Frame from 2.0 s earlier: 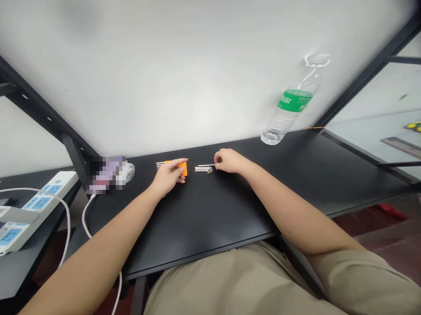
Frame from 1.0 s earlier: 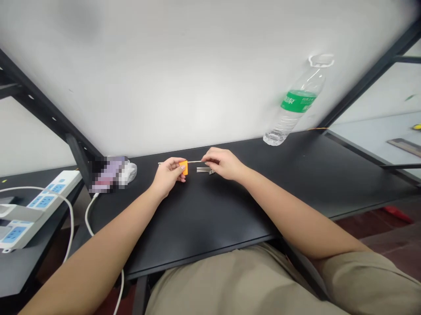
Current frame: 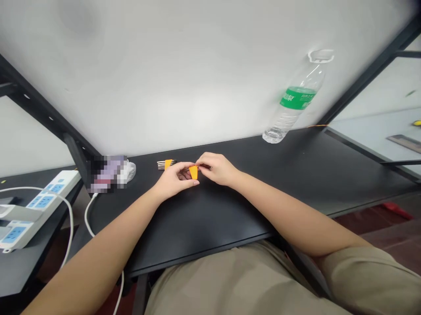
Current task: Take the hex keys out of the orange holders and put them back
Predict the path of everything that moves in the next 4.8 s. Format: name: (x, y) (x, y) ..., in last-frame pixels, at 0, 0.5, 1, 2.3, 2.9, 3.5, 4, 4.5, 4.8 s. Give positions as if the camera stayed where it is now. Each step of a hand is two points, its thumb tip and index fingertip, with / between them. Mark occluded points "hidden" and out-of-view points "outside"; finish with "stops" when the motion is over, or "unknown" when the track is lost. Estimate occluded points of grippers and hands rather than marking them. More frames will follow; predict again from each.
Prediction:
orange hex key holder: (194, 172) (191, 173) (191, 173) (191, 171) (190, 171) (189, 170) stops
silver hex key: hidden hidden hidden hidden (204, 168) (206, 166) (201, 162) (197, 162) (197, 163)
left hand: (199, 183)/(197, 167) (197, 182)/(196, 170) (197, 181)/(196, 170) (197, 179)/(196, 169) (196, 179)/(195, 168) (195, 178)/(194, 166) (194, 177)/(191, 165) stops
right hand: (202, 168)/(196, 169) (205, 168)/(197, 167) (215, 164)/(213, 165) (208, 166)/(200, 166) (213, 164)/(211, 166) (217, 167)/(215, 168) (213, 162)/(210, 162) (208, 161)/(206, 163) (208, 161)/(204, 165)

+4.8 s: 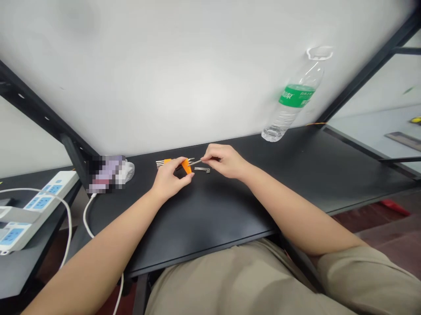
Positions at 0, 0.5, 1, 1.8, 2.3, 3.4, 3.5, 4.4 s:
left hand: (192, 175)/(189, 161) (192, 174)/(188, 163) (196, 180)/(195, 170) (193, 177)/(192, 164) (193, 177)/(191, 164) (191, 174)/(188, 162) (192, 174)/(188, 163) (192, 176)/(190, 165)
right hand: (206, 160)/(203, 164) (206, 165)/(204, 171) (201, 172)/(198, 173) (210, 167)/(210, 170) (210, 167)/(211, 170) (207, 167)/(202, 169) (207, 167)/(201, 168) (210, 167)/(210, 170)

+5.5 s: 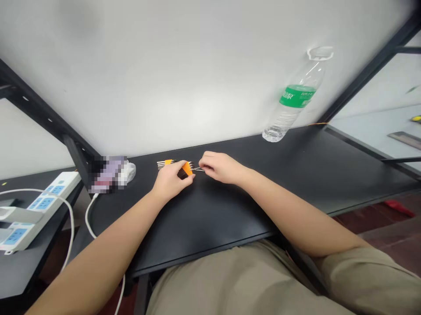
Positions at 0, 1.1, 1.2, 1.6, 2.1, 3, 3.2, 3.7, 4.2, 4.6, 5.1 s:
left hand: (192, 176)/(190, 165) (194, 179)/(192, 172) (194, 179)/(193, 173) (193, 177)/(192, 169) (194, 178)/(191, 170) (195, 178)/(192, 170) (195, 178)/(192, 170) (194, 178)/(192, 169) (194, 177)/(192, 169) (195, 179)/(191, 172) (198, 182)/(194, 178)
right hand: (206, 168)/(204, 171) (202, 172)/(199, 177) (201, 174)/(197, 179) (200, 173)/(198, 177) (209, 166)/(209, 167) (217, 174)/(215, 175) (220, 176)/(218, 176) (215, 173)/(212, 174) (210, 173)/(209, 177) (209, 173)/(209, 177) (204, 176)/(202, 182)

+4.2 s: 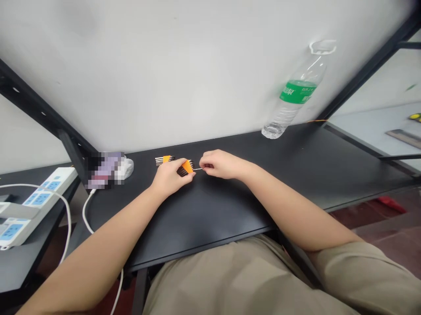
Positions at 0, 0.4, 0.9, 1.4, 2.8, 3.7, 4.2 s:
tiny thin hex key: hidden hidden hidden (210, 170) (199, 172) (198, 171) (194, 171)
left hand: (192, 174)/(190, 165) (193, 176)/(189, 169) (195, 178)/(192, 175) (194, 176)/(191, 168) (193, 175)/(190, 168) (193, 175)/(191, 164) (193, 174)/(191, 165)
right hand: (208, 169)/(207, 173) (207, 169)/(207, 174) (202, 172)/(200, 179) (199, 158)/(202, 159) (210, 174)/(209, 176) (206, 171)/(207, 175) (198, 170)/(196, 170)

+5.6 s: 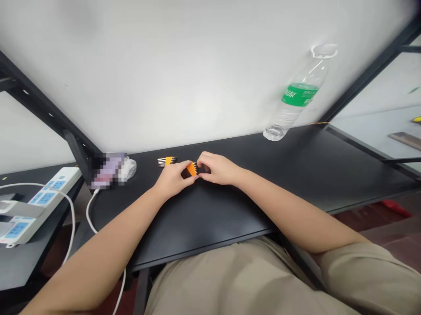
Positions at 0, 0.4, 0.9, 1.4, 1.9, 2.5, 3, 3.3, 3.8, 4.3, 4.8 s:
orange hex key holder: (192, 170) (193, 171) (204, 154) stops
orange hex key holder: (169, 160) (169, 160) (169, 162) (184, 175) (189, 175) (189, 176) (183, 174) (184, 174) (188, 177) (187, 175) (181, 174)
bunch of larger silver hex keys: hidden hidden hidden (181, 171) (188, 172) (192, 171) (199, 168) stops
bunch of smaller silver hex keys: hidden hidden hidden (180, 177) (185, 179) (185, 179) (180, 177) (181, 178) (185, 180) (190, 179) (196, 177)
left hand: (197, 177)/(195, 167) (194, 176)/(195, 163) (173, 167)/(175, 158) (184, 183)/(189, 174) (189, 183)/(193, 175) (194, 184)/(192, 177) (188, 181)/(181, 178) (189, 182)/(184, 177) (193, 185)/(187, 181) (192, 183)/(186, 181) (185, 181)/(178, 178)
right hand: (202, 176)/(200, 171) (198, 177)/(193, 172) (206, 166)/(200, 156) (196, 177)/(188, 171) (195, 179)/(191, 169) (195, 176)/(194, 170) (206, 170)/(206, 167) (209, 167)/(209, 166) (195, 179)/(195, 179) (193, 180)/(194, 175) (202, 177)/(203, 175)

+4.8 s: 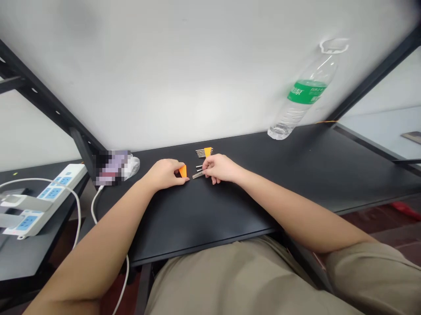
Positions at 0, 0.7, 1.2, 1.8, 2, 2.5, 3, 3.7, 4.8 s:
right hand: (205, 175)/(205, 173) (208, 177)/(206, 176) (211, 173)/(207, 175) (208, 168)/(205, 171) (211, 166)/(208, 171) (208, 172)/(203, 171) (208, 171)/(207, 174) (209, 173)/(209, 174) (220, 170)/(219, 168)

